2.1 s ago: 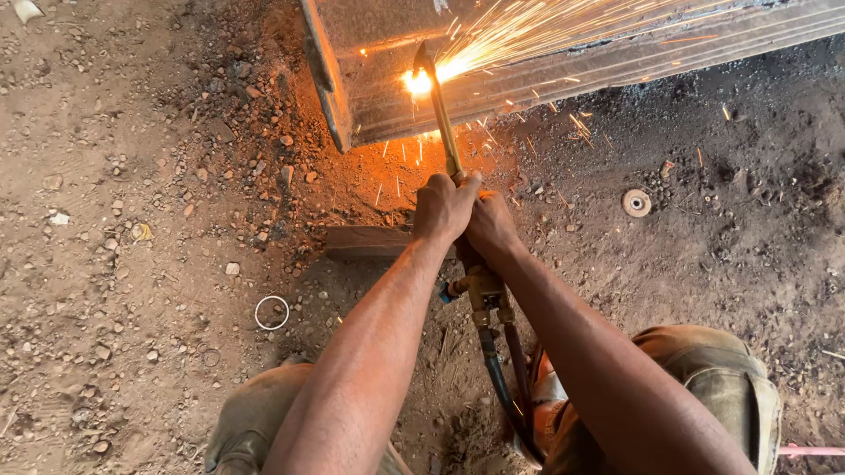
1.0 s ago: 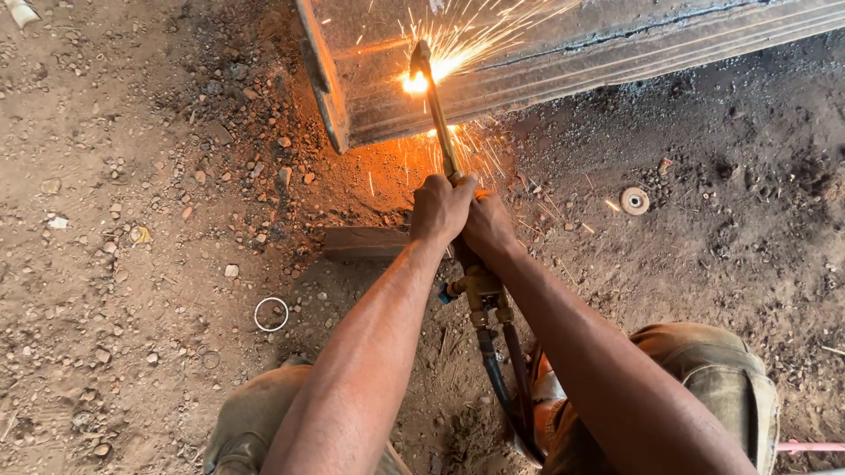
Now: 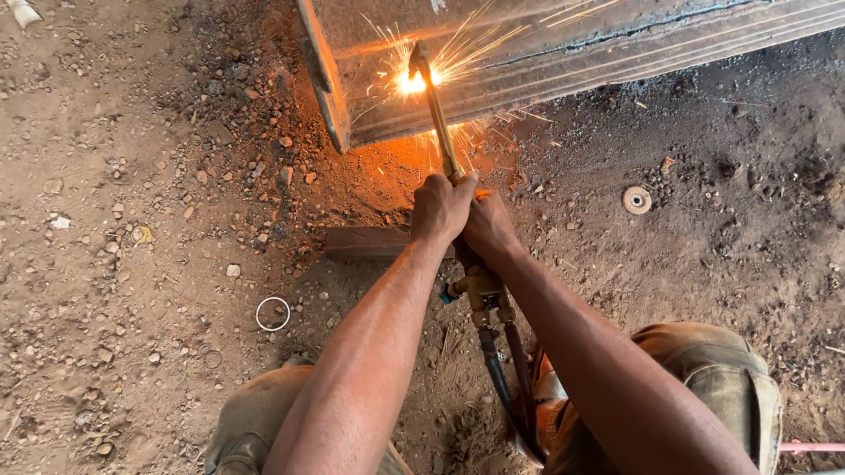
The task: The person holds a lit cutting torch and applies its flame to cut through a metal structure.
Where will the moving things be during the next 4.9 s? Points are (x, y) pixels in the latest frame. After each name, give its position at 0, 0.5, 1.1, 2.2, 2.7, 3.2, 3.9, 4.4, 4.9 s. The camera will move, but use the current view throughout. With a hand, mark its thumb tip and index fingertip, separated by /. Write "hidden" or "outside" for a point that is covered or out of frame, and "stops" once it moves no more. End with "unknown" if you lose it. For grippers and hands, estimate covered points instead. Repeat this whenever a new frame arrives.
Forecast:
brass cutting torch with hoses: (465, 248) (466, 248) (503, 209) (633, 51) (618, 212) (637, 260) (462, 235) (451, 223) (477, 224)
left hand: (469, 176)/(459, 200) (472, 176)/(459, 197) (500, 234)/(472, 227) (260, 391)/(254, 385) (260, 386)/(258, 384) (285, 361)/(284, 364) (428, 144)/(418, 166) (450, 153)/(458, 168) (481, 165)/(470, 195)
right hand: (454, 208)/(458, 215) (460, 206)/(463, 220) (482, 210)/(495, 213) outside (605, 194)/(617, 173) (626, 251)/(629, 222) (448, 199)/(443, 191) (444, 179)/(433, 181) (481, 175)/(458, 200)

